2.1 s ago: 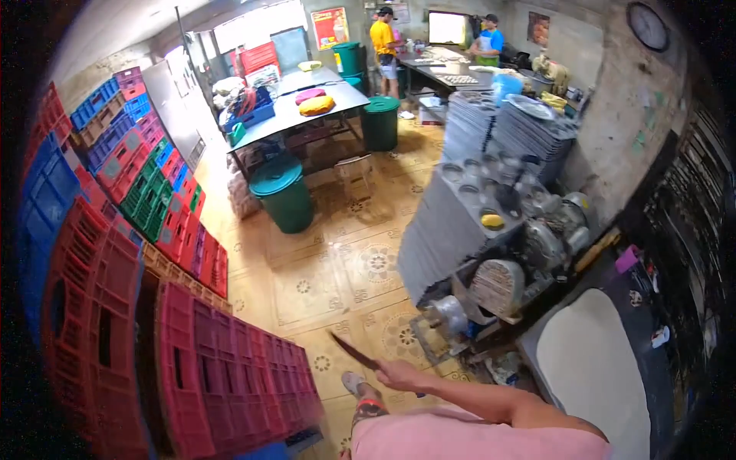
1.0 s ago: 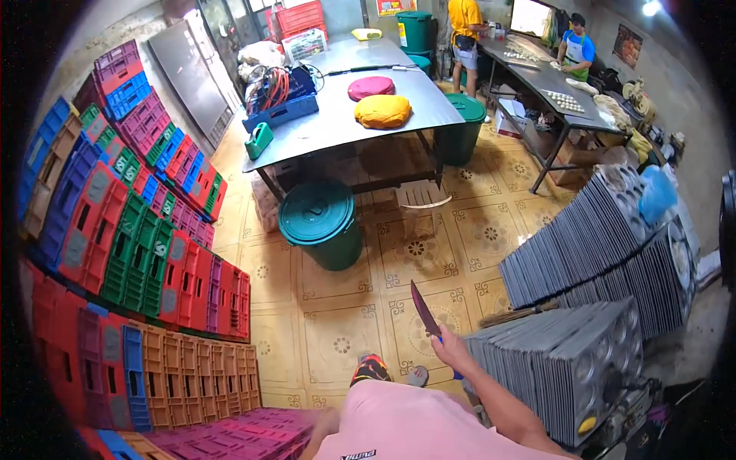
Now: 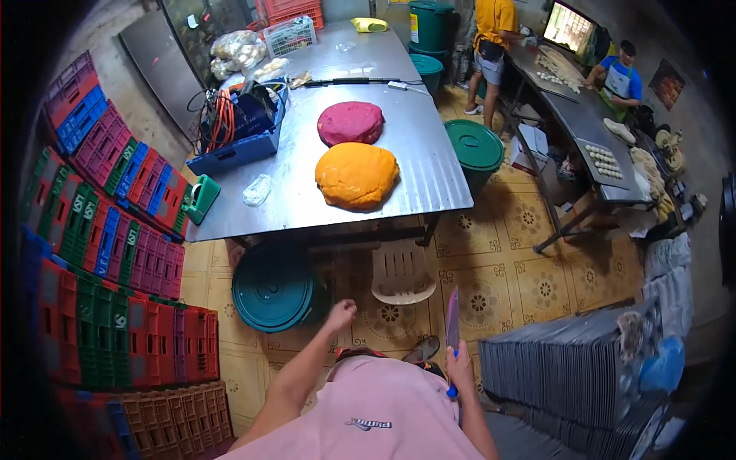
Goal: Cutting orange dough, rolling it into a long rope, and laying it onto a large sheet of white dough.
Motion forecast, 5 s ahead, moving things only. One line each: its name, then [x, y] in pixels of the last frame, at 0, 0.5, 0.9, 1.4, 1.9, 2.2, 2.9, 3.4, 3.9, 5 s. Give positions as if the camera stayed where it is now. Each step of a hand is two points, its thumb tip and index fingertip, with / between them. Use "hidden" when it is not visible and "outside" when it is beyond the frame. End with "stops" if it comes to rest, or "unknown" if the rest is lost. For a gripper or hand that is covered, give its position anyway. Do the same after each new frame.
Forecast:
blue-handled knife: [453, 339] [466, 261] [409, 171] [352, 161] [359, 161] [342, 160] [359, 162] [369, 163] [373, 160] [384, 161]
left hand: [358, 306]/[358, 303] [373, 234]/[353, 221] [385, 215]/[359, 199] [353, 197]/[329, 196] [359, 194]/[337, 196] [358, 191]/[335, 193] stops
right hand: [450, 350]/[455, 349] [468, 274]/[471, 272] [419, 184]/[425, 181] [363, 164]/[366, 161] [371, 164]/[374, 161] [351, 160]/[356, 160] [368, 166]/[371, 167] [363, 166]/[367, 166] [369, 165]/[372, 164] [385, 164]/[391, 162]

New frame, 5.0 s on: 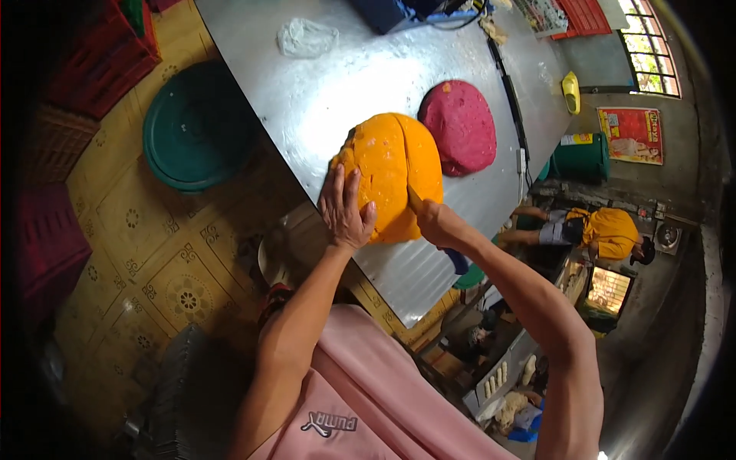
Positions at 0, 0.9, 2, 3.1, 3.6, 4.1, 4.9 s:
blue-handled knife: [423, 214] [415, 234] [392, 280] [438, 247] stops
orange dough: [386, 178] [383, 177] [364, 174] [370, 187] [354, 189] [343, 173] [234, 303]
left hand: [370, 202]/[354, 169] [369, 201]/[352, 168] [329, 188]/[314, 156] [382, 150]/[368, 134] [356, 158]/[356, 144] [340, 126]/[342, 147] [293, 305]/[293, 303]
right hand: [419, 213]/[424, 218] [408, 239]/[414, 238] [401, 298]/[403, 296] [391, 232]/[381, 233] [387, 224]/[381, 227] [363, 238]/[365, 243] [232, 336]/[249, 322]

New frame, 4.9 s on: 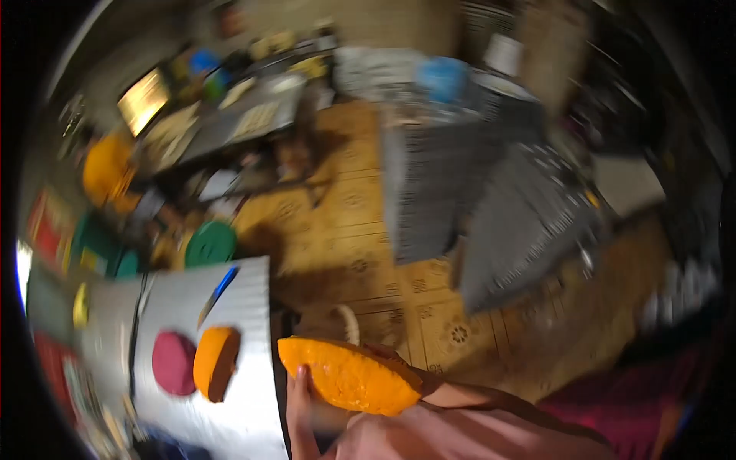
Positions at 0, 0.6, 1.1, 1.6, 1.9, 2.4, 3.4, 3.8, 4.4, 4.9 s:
orange dough: [348, 375] [539, 319] [559, 264] [620, 264] [640, 267] [646, 240] [647, 193] [628, 167] [606, 145] [607, 145]
left hand: [296, 365]/[308, 354] [523, 299]/[534, 301] [567, 269]/[569, 277] [624, 252]/[623, 258] [646, 253]/[644, 258] [649, 228]/[650, 235] [647, 185]/[650, 192] [629, 154]/[630, 162] [602, 150]/[597, 141] [564, 139]/[560, 135]
right hand: [375, 348]/[358, 348] [561, 320]/[557, 305] [574, 354]/[574, 355] [601, 337]/[600, 338] [622, 339]/[620, 339] [641, 303]/[639, 304] [653, 210]/[650, 208] [641, 167]/[633, 170] [611, 155]/[608, 157] [620, 170]/[617, 168]

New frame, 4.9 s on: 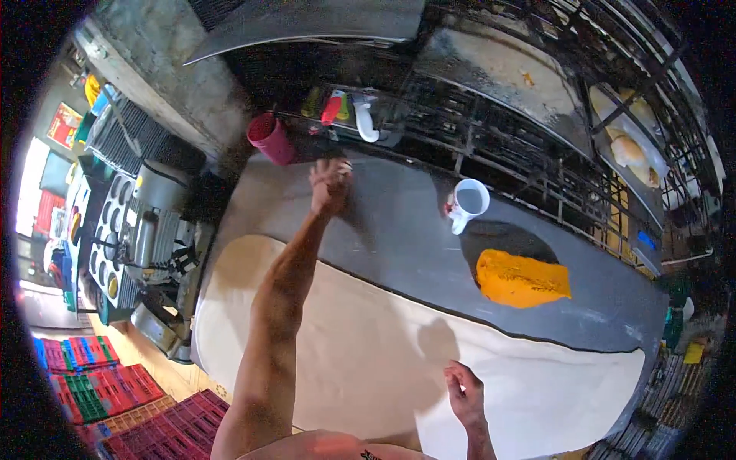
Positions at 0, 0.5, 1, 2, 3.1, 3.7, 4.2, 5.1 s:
orange dough: [521, 279] [515, 263] [510, 276] [498, 266] [511, 301] [508, 294] [508, 271] [505, 288]
white mug: [467, 204] [467, 204] [459, 177] stops
red and white rag: [335, 171] [319, 167] stops
left hand: [345, 175]/[337, 159] [394, 218]/[381, 188] [448, 199]/[442, 206] [492, 277]/[497, 234] [517, 320]/[520, 283] [512, 317]/[513, 279] [541, 249]/[538, 213] [517, 301]/[514, 269]
right hand: [449, 376]/[453, 361] [514, 250]/[528, 228] [510, 294]/[528, 270] [506, 285]/[519, 238] [499, 318]/[521, 285] [498, 317]/[520, 288] [522, 252]/[533, 224] [528, 307]/[542, 288]

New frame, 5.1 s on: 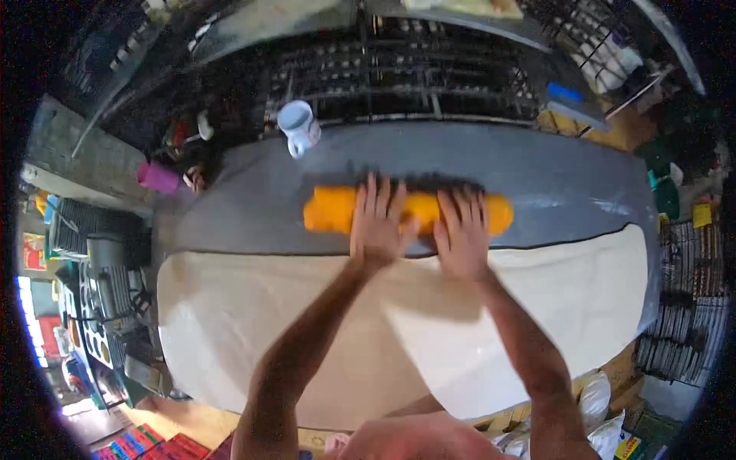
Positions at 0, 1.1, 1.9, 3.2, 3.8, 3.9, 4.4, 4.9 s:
orange dough: [408, 212] [422, 213] [406, 177] [376, 187] [368, 187] [362, 212] [344, 191] [332, 209]
left hand: [419, 219]/[401, 185] [430, 180]/[406, 146] [382, 139]/[350, 115] [317, 176]/[292, 148] [287, 159]/[263, 142] [287, 201]/[272, 176] [274, 157]/[256, 137] [264, 183]/[249, 162]
right hand: [437, 221]/[445, 193] [449, 187]/[459, 152] [458, 154]/[464, 131] [379, 168]/[396, 140] [356, 171]/[372, 141] [352, 218]/[366, 184] [331, 171]/[350, 146] [293, 195]/[302, 164]

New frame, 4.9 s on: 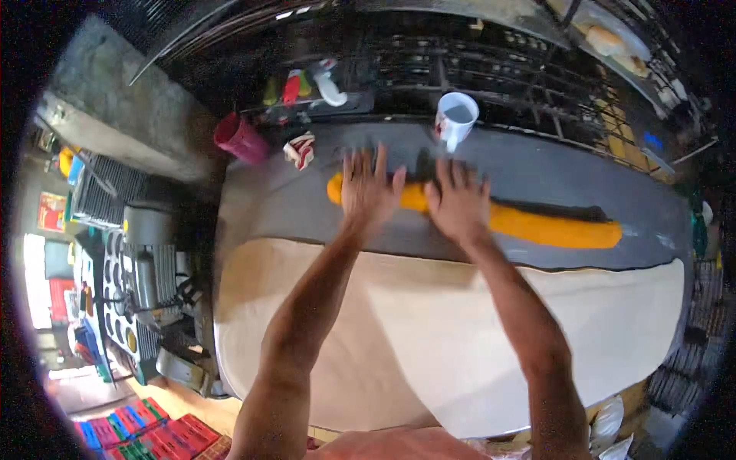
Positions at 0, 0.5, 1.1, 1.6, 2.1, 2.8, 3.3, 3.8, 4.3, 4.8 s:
orange dough: [474, 213] [449, 234] [429, 224] [408, 235] [406, 236] [441, 202] [442, 219] [444, 238] [467, 251] [493, 218]
left hand: [394, 173]/[377, 146] [362, 216]/[346, 184] [343, 208]/[331, 176] [324, 227]/[313, 196] [308, 236]/[301, 205] [296, 191]/[291, 166] [385, 206]/[370, 174] [424, 237]/[414, 205] [438, 266]/[434, 235] [409, 239]/[408, 215]
right hand: [432, 191]/[445, 161] [385, 234]/[391, 197] [361, 217]/[368, 182] [340, 233]/[347, 199] [328, 244]/[340, 208] [373, 183]/[384, 157] [434, 213]/[439, 188] [478, 249]/[473, 218] [504, 267]/[503, 240] [501, 227]/[508, 203]

